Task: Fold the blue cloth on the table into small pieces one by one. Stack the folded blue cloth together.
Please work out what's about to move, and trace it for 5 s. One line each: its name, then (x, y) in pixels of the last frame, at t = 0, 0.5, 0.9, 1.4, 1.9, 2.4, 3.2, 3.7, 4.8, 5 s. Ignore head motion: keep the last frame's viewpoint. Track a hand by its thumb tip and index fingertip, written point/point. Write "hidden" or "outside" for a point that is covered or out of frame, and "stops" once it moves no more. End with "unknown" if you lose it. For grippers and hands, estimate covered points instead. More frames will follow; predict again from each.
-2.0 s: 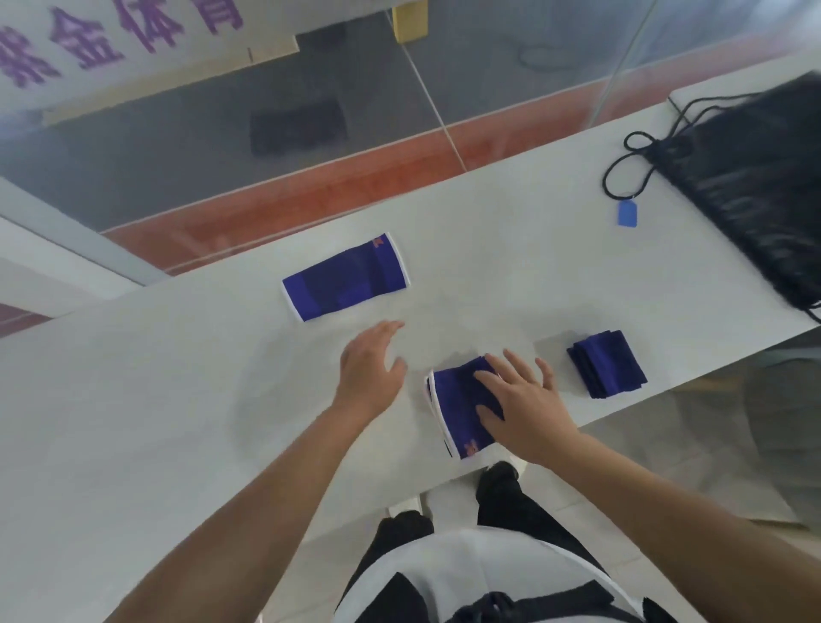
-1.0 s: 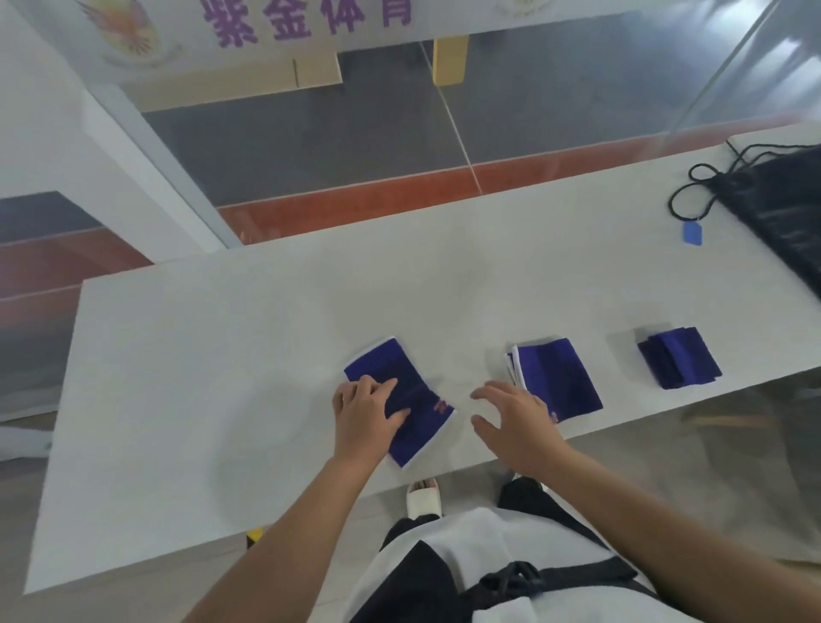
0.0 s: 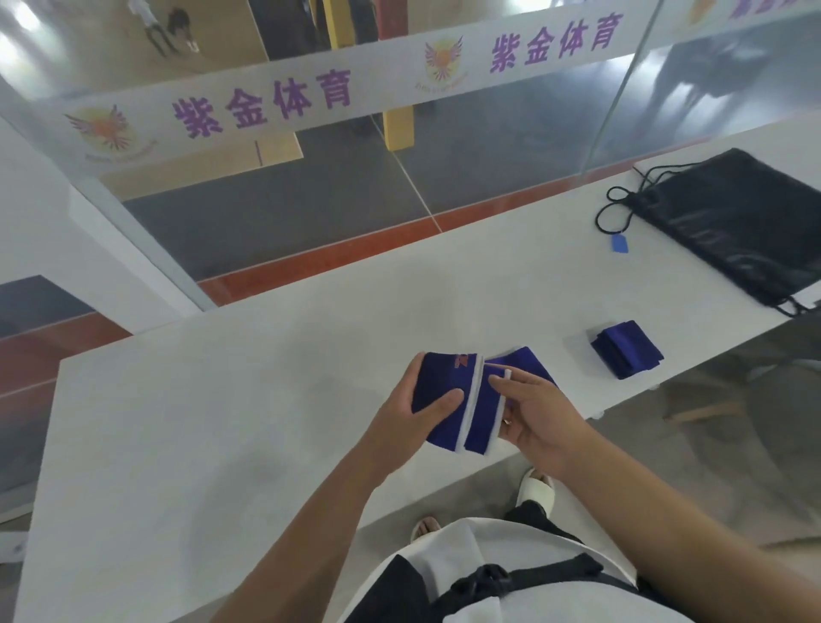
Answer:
blue cloth with white trim and orange logo: (459, 402) (469, 409) (478, 413) (513, 426) (527, 380) (526, 379) (527, 380) (520, 385) (590, 349) (572, 351)
folded blue cloths with white trim: (523, 379) (523, 379) (523, 379) (523, 379) hidden hidden hidden (557, 388) hidden hidden
small stack of folded dark blue cloths: (627, 349) (627, 349) (627, 349) (627, 349) (627, 349) (627, 349) (627, 349) (622, 350) (611, 372) (589, 376)
left hand: (462, 392)/(449, 364) (497, 418)/(443, 352) (447, 397)/(460, 393) (494, 445)/(484, 398) (527, 419)/(510, 378) (510, 376)/(495, 351) (522, 377)/(484, 339) (527, 383)/(490, 372) (551, 370)/(535, 354) (551, 366)/(542, 352)
right hand: (491, 381)/(476, 372) (479, 380)/(466, 380) (496, 403)/(476, 389) (538, 437)/(529, 414) (562, 377)/(543, 375) (538, 380)/(522, 350) (559, 357)/(543, 317) (623, 344)/(627, 343) (623, 373)/(618, 370) (598, 372)/(601, 370)

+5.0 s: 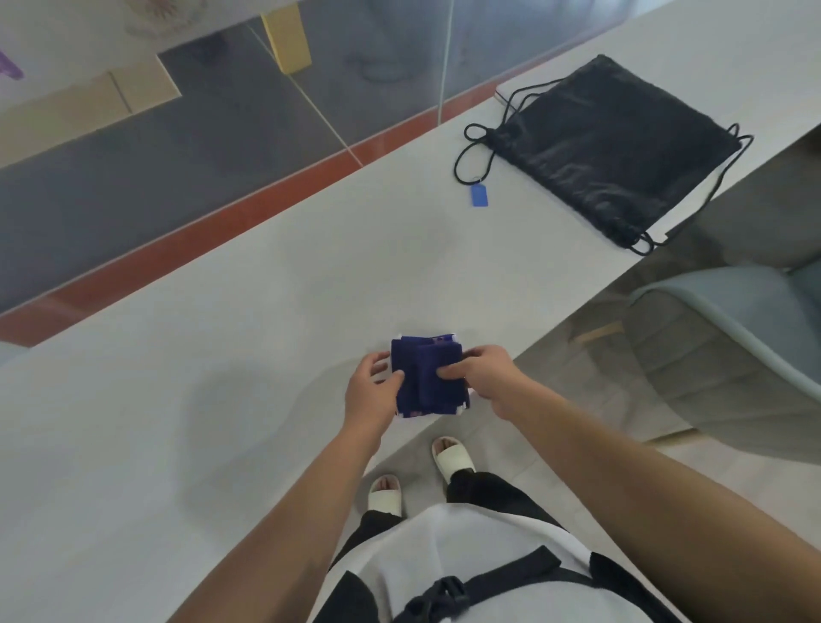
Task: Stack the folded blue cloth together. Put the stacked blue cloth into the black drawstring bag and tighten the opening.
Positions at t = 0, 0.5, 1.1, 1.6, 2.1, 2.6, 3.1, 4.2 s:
blue cloth with white trim and orange logo: (416, 349) (410, 353) (448, 346) (563, 300) (683, 230) (738, 204) (721, 227) (763, 284)
small stack of folded dark blue cloths: (434, 376) (431, 378) (455, 379) (563, 338) (687, 273) (727, 237) (712, 253) (750, 314)
black drawstring bag: (614, 148) (614, 148) (614, 148) (614, 148) (614, 148) (614, 148) (580, 161) (544, 225)
left hand: (396, 371)/(388, 354) (412, 354)/(387, 346) (454, 362)/(446, 345) (567, 317)/(548, 299) (639, 221)/(644, 252) (578, 189)/(590, 165) (526, 198)/(533, 183) (611, 264)/(628, 235)
right hand: (436, 377)/(447, 366) (431, 373)/(465, 358) (460, 377)/(480, 372) (572, 342)/(576, 325) (719, 276)/(692, 256) (737, 234)/(750, 217) (715, 253)/(738, 238) (763, 309)/(764, 301)

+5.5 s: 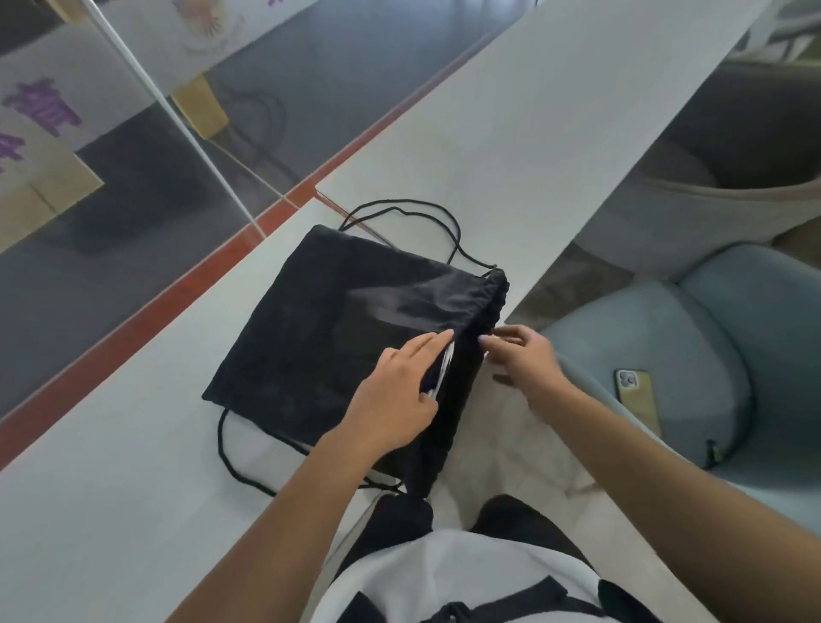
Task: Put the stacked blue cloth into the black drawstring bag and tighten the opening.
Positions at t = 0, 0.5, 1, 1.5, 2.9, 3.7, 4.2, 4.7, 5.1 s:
black drawstring bag: (357, 349) (372, 350) (383, 342) (397, 330) (364, 349) (365, 364) (345, 354) (345, 369) (310, 297)
left hand: (431, 391)/(449, 325) (433, 411)/(391, 378) (428, 499)/(416, 467) (246, 443)/(255, 417) (148, 403)/(193, 432) outside (234, 318)/(205, 308) (226, 321)/(238, 379) outside/(17, 257)
right hand: (476, 339)/(487, 336) (493, 321)/(464, 288) (519, 334)/(501, 326) (470, 179)/(450, 184) (424, 149)/(445, 194) (497, 96)/(491, 115) (338, 210)/(316, 201) (319, 199)/(361, 231) outside/(334, 9)

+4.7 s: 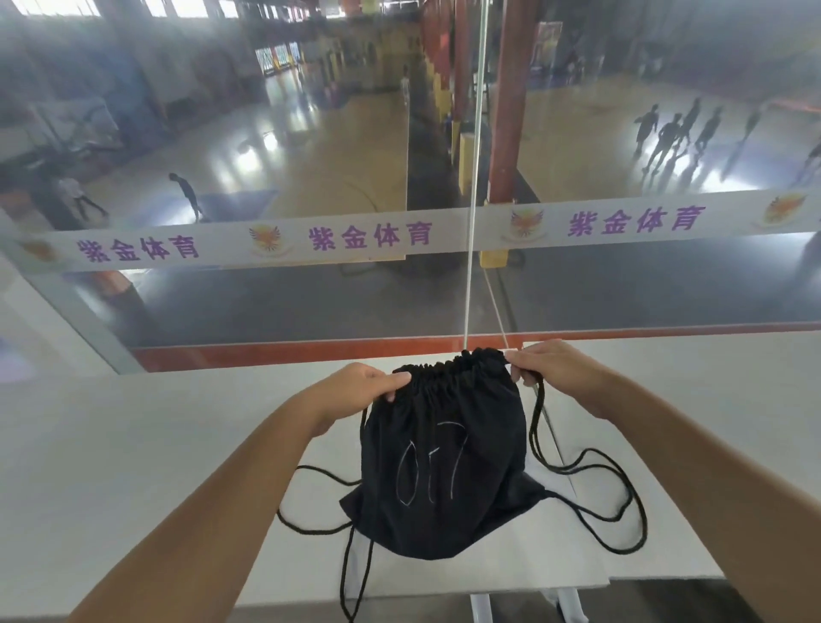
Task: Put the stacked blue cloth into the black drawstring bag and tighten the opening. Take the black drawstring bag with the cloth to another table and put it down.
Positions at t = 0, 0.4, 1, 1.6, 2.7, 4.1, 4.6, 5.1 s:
black drawstring bag: (441, 456) (455, 386) (451, 445) (429, 427) hidden hidden hidden hidden
left hand: (408, 374)/(387, 407) (366, 280)/(378, 299) (386, 422)/(374, 391) (385, 418)/(390, 406) unknown
right hand: (505, 350)/(518, 385) (553, 245)/(558, 282) (510, 396)/(508, 382) (482, 400)/(473, 396) unknown

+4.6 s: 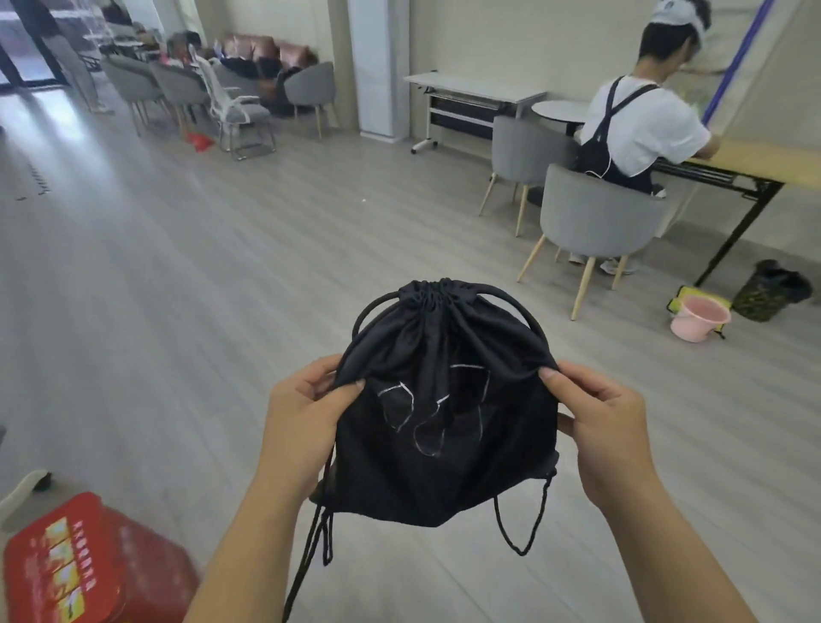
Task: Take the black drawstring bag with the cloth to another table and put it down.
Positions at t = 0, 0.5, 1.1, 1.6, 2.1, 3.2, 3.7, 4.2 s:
black drawstring bag: (440, 405) (460, 226) (445, 140) (447, 114) (432, 93) (441, 55) (451, 34) (464, 42)
left hand: (361, 386)/(367, 359) (421, 204)/(429, 189) (419, 127)/(423, 115) (429, 102)/(434, 93) (416, 87)/(418, 79) (429, 49)/(431, 45) (442, 23)/(444, 19) (457, 33)/(459, 29)
right hand: (544, 374)/(537, 361) (506, 200)/(502, 191) (475, 120)/(474, 119) (470, 102)/(469, 99) (449, 82)/(448, 79) (453, 45)/(452, 42) (463, 21)/(462, 20) (474, 33)/(473, 32)

